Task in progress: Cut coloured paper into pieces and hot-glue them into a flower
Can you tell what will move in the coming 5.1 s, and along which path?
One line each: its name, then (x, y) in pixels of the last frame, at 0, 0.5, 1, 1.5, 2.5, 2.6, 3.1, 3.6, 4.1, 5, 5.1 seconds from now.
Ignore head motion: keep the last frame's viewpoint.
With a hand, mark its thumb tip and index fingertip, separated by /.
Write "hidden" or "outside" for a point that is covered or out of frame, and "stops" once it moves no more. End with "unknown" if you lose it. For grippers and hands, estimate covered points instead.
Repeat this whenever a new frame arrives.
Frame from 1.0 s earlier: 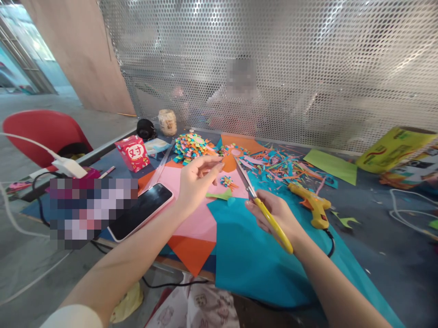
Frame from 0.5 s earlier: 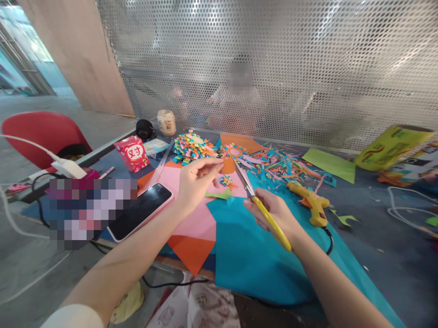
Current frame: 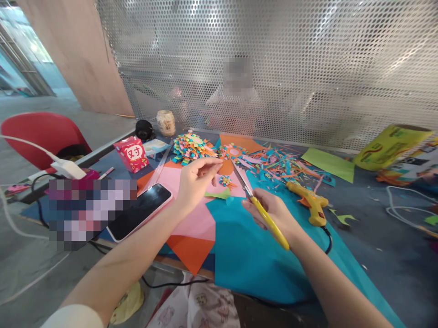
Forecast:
yellow-handled scissors: (257, 202) (257, 202) (257, 203) (258, 202) (259, 202) (259, 202) (259, 202) (257, 200) (257, 195) (296, 179) (298, 177)
small round orange paper piece: (226, 168) (226, 166) (227, 169) (227, 167) (228, 164) (228, 164) (227, 167) (224, 167) (220, 203) hidden hidden
left hand: (223, 164)/(223, 164) (223, 163)/(221, 162) (223, 166)/(226, 165) (231, 169)/(224, 162) (228, 166)/(221, 164) (227, 166)/(221, 165) (225, 168)/(223, 165) (221, 163)/(222, 163) (218, 195)/(218, 196) (248, 176)/(244, 181) (263, 168)/(256, 170)
right hand: (234, 201)/(254, 207) (236, 200)/(256, 209) (235, 201)/(254, 206) (236, 200)/(256, 207) (238, 200)/(256, 207) (237, 200)/(255, 207) (237, 201)/(256, 208) (237, 201)/(255, 209) (240, 192)/(256, 202) (273, 170)/(285, 181) (277, 168)/(289, 181)

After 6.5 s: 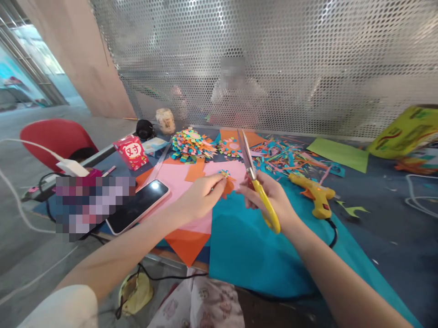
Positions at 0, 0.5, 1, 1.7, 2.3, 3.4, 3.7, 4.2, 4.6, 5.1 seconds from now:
yellow-handled scissors: (257, 184) (262, 184) (250, 194) (247, 199) stops
small round orange paper piece: (228, 186) (229, 184) (222, 171) (216, 167) (215, 168) stops
left hand: (225, 179)/(223, 193) (229, 183)/(230, 190) (221, 176)/(218, 174) (217, 169)/(210, 174) (216, 168)/(210, 175) (214, 167)/(208, 174) (214, 165)/(206, 172) (210, 162)/(205, 167) (213, 165)/(208, 171) (211, 165)/(208, 166)
right hand: (233, 186)/(245, 185) (234, 188)/(246, 184) (230, 194)/(245, 191) (221, 200)/(242, 201) (224, 203)/(241, 203) (222, 204)/(242, 205) stops

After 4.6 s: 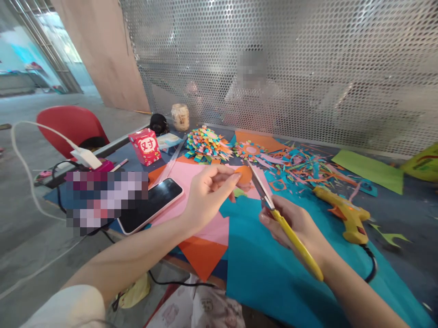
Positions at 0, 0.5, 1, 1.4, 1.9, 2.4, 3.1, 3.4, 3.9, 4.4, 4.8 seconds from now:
left hand: (245, 173)/(236, 178) (242, 172)/(235, 172) (238, 168)/(234, 168) (237, 169)/(238, 169) (238, 169)/(238, 171) (239, 167)/(230, 168) (240, 164)/(229, 167) (245, 175)/(235, 176) (242, 170)/(232, 169) stops

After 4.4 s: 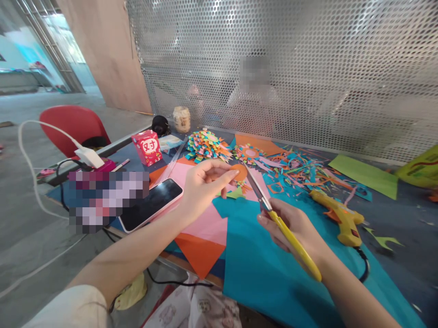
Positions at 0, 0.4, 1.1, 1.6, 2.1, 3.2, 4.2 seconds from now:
left hand: (239, 172)/(232, 171) (240, 170)/(232, 170) (236, 168)/(231, 169) (236, 166)/(231, 168) (246, 179)/(237, 176) (237, 172)/(236, 171) (236, 166)/(232, 167)

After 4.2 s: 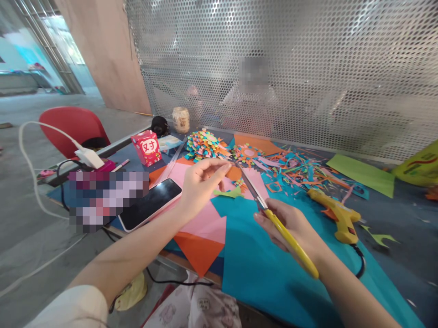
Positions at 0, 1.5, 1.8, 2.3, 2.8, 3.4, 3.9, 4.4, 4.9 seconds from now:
yellow-handled scissors: (271, 216) (272, 205) (280, 193) (291, 188) (322, 181) (272, 199) (288, 199) (287, 202) (294, 203)
small round orange paper piece: (234, 172) (254, 200) (265, 192) (272, 185) (299, 177) (255, 200) (256, 198) (257, 196) (260, 194)
left hand: (234, 166)/(230, 167) (249, 206)/(248, 191) (241, 211)/(247, 201) (247, 195)/(250, 195) (277, 160)/(280, 158) (259, 198)/(253, 199) (256, 198)/(250, 199) (259, 197)/(252, 197) (260, 197)/(254, 196)
right hand: (248, 213)/(268, 222) (251, 205)/(267, 197) (263, 193)/(280, 190) (267, 187)/(288, 187) (296, 175)/(319, 181) (253, 204)/(270, 198) (256, 202)/(277, 195) (255, 204)/(273, 199) (257, 204)/(272, 199)

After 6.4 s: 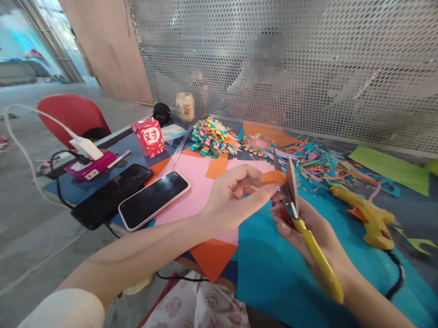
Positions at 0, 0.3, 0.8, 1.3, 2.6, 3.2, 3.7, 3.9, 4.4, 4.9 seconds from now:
small round orange paper piece: (273, 179) (273, 179) (271, 176) (268, 172) (266, 165) (268, 170) (268, 171) (267, 171) (267, 172) (263, 166)
left hand: (292, 186)/(267, 189) (291, 186)/(269, 188) (290, 179)/(265, 184) (278, 172)/(262, 181) (269, 163)/(257, 168) (269, 168)/(260, 173) (268, 166)/(259, 176) (264, 165)/(258, 175) (265, 164)/(256, 176) (263, 159)/(251, 170)

